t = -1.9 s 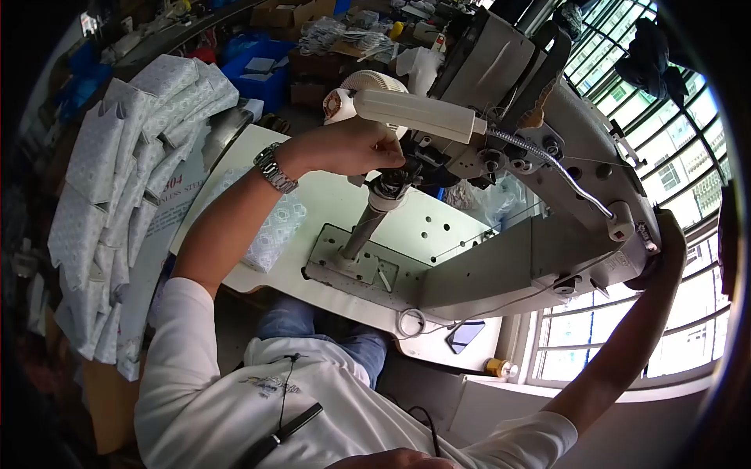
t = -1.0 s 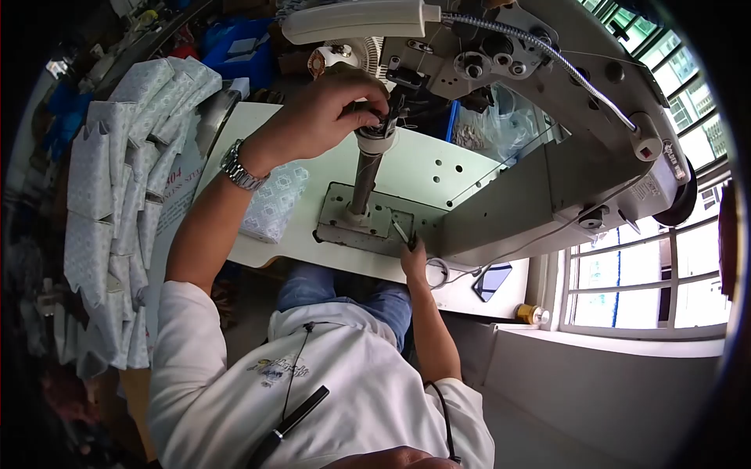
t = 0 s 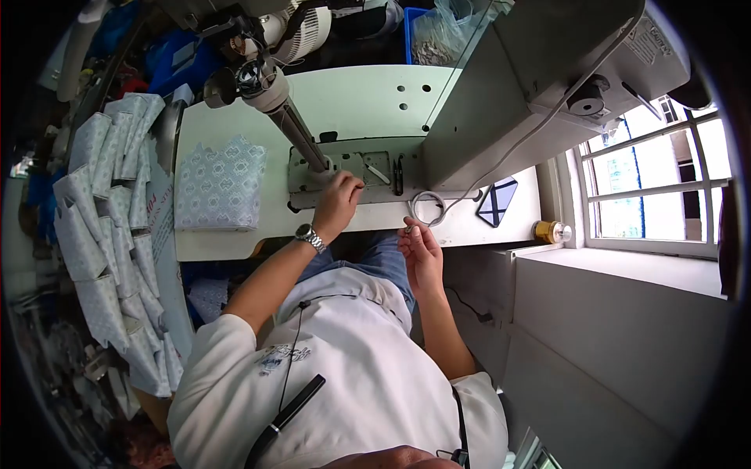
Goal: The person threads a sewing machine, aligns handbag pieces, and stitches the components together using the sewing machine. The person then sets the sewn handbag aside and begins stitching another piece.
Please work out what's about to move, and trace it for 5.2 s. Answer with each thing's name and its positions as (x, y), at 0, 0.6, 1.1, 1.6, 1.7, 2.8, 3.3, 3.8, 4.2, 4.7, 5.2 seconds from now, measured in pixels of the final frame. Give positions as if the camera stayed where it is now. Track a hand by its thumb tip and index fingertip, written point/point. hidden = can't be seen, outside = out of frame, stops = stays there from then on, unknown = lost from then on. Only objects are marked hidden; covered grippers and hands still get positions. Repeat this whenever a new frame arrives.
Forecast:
left hand: (360, 190)/(360, 186) (501, 183)/(503, 172) (561, 157)/(551, 151) (562, 156)/(545, 152) (563, 155)/(546, 153) (556, 156)/(555, 153) (559, 157)/(550, 154) (555, 153)/(549, 150) (554, 165)/(546, 155) (541, 137)/(528, 128) (529, 117)/(517, 114)
right hand: (418, 228)/(406, 219) (534, 174)/(527, 170) (478, 99)/(480, 104) (475, 78)/(466, 76) (476, 69)/(466, 67) (505, 135)/(498, 136) (509, 149)/(505, 147) (515, 138)/(510, 137) (327, 87)/(326, 90) (356, 126)/(355, 128) (363, 162)/(363, 165)

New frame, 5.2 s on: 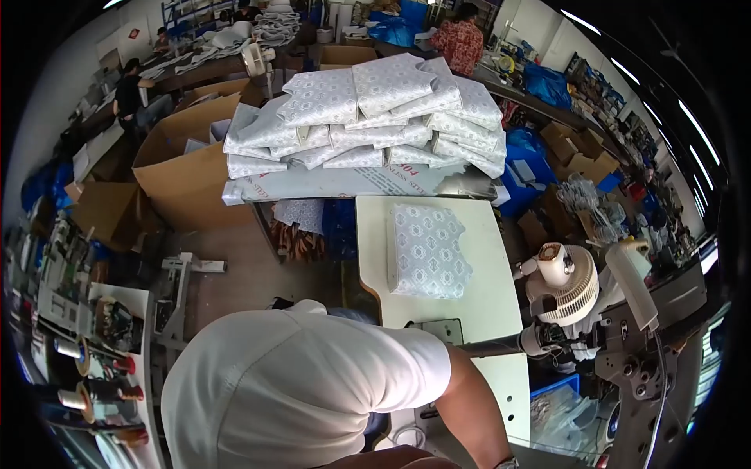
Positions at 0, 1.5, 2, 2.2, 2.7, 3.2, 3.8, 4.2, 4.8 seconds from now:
black thread snips: (442, 425) (442, 425) (442, 425) (442, 425) (439, 414) outside hidden hidden (428, 459)
bobbin wound with white thread: hidden hidden hidden hidden hidden hidden hidden outside (404, 374)
left hand: outside outside outside outside outside outside outside (397, 414)/(381, 401) (412, 370)/(388, 363)
right hand: (451, 386)/(448, 385) outside outside outside (436, 408)/(438, 412) outside outside outside (396, 374)/(394, 385)

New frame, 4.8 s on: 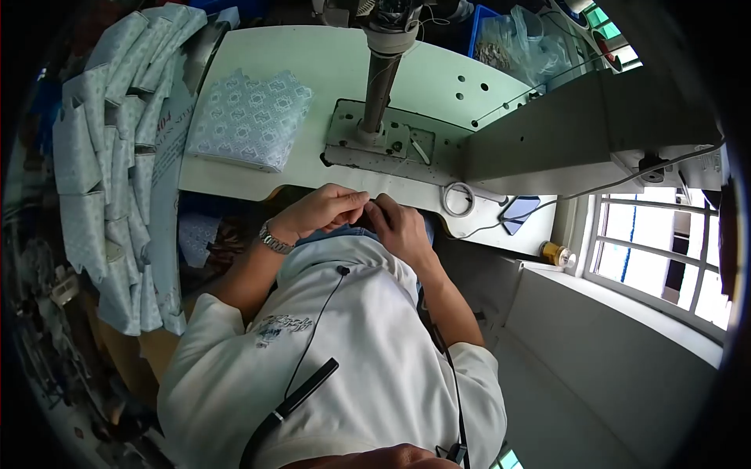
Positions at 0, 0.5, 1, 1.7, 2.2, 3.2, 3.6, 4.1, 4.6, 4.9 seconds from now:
metal bobbin case: hidden hidden hidden (406, 171) (390, 193) (377, 175) (375, 176) (379, 189) outside (409, 1)
bobbin wound with white thread: (368, 202) (376, 186) (431, 193) (416, 190) (391, 194) (377, 175) (374, 176) (379, 190) outside hidden
left hand: (366, 194)/(347, 220) (376, 157)/(391, 178) (400, 181)/(400, 176) (407, 175)/(409, 168) (383, 197)/(392, 189) (366, 176)/(373, 166) (365, 177)/(372, 168) (373, 192)/(375, 184) outside (397, 3)/outside
right hand: (367, 209)/(380, 213) (374, 193)/(388, 188) (434, 194)/(425, 197) (418, 189)/(416, 193) (393, 198)/(396, 203) (390, 200)/(393, 198) (399, 198)/(402, 196) (397, 173)/(400, 173) (389, 188)/(388, 190) (399, 198)/(398, 200)

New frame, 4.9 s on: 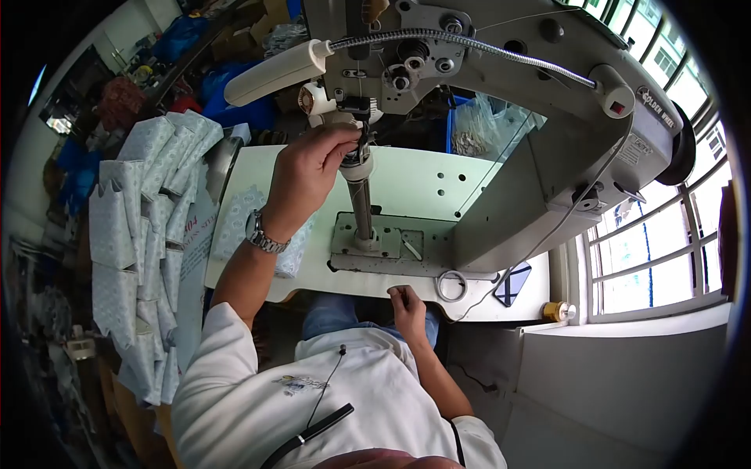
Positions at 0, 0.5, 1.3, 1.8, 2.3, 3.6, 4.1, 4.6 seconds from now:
black thread snips: hidden hidden hidden hidden (422, 250) (360, 241) stops
left hand: (349, 145)/(356, 130) (337, 162)/(353, 143) (359, 202)/(355, 191) (336, 203)/(338, 194) (361, 242)/(373, 240) (360, 227)/(374, 228) (370, 232)/(379, 230) (378, 271)/(387, 267)
right hand: (392, 292)/(392, 293) (399, 283)/(398, 287) (365, 236)/(364, 231) (368, 169)/(372, 170) (412, 255)/(423, 242) (675, 93)/(668, 105) (713, 158)/(694, 148) (690, 159)/(682, 147)

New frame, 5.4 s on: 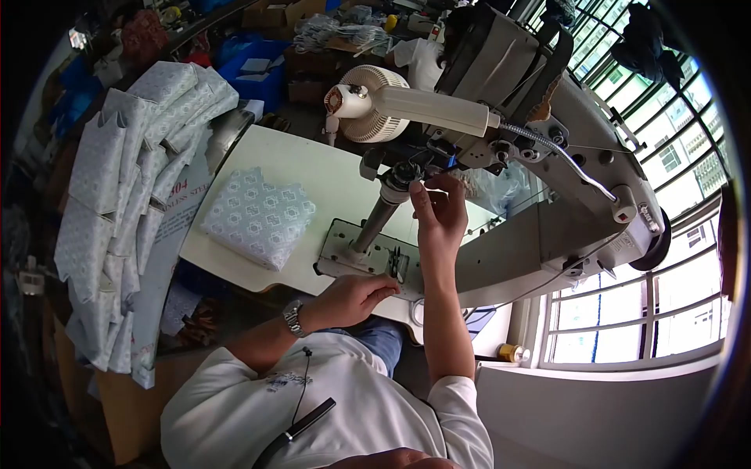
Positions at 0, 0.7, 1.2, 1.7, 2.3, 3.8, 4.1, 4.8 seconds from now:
round metal bobbin cover: (370, 164) (370, 164) (370, 164) (372, 162) (399, 176) stops
left hand: (391, 293)/(394, 289) (398, 241)/(410, 244) (358, 276)/(357, 265) (372, 175)/(373, 145) (402, 183)/(414, 153) (422, 202)/(410, 176) (409, 199)/(426, 178) (420, 201)/(425, 179)
right hand: (417, 183)/(424, 182) (383, 296)/(385, 293) (417, 253)/(411, 248) (669, 257)/(677, 251) (654, 194)/(646, 198) stops

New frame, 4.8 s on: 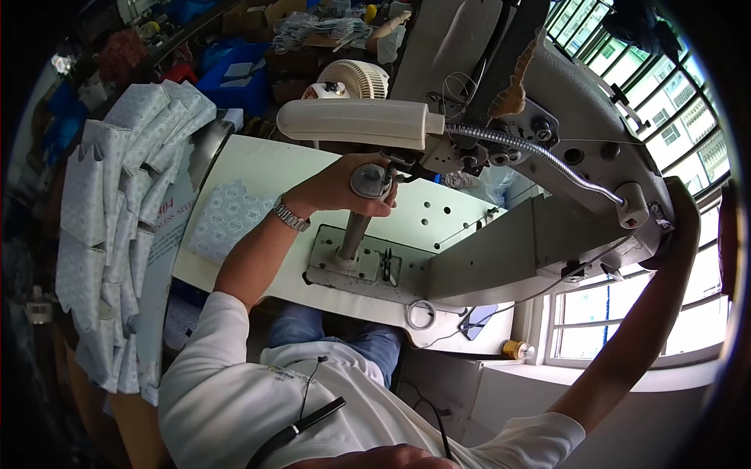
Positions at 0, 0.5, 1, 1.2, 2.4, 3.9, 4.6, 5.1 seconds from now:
white patterned handbag: (232, 220) (232, 220) (242, 230) (237, 236) (239, 244) (337, 253) (333, 276) (341, 270)
left hand: (390, 212)/(395, 186) (275, 252)/(257, 237) (228, 241)/(214, 260) (221, 246)/(199, 252) (207, 274)/(173, 245) (385, 162)/(375, 147) (332, 207)/(342, 182) (366, 210)/(381, 194)
right hand: (663, 176)/(654, 181) (677, 193)/(667, 185) (680, 238)/(680, 231) (678, 240)/(681, 232) (293, 230)/(301, 235) (375, 255)/(363, 262) (401, 212)/(399, 206) (394, 202)/(398, 192)

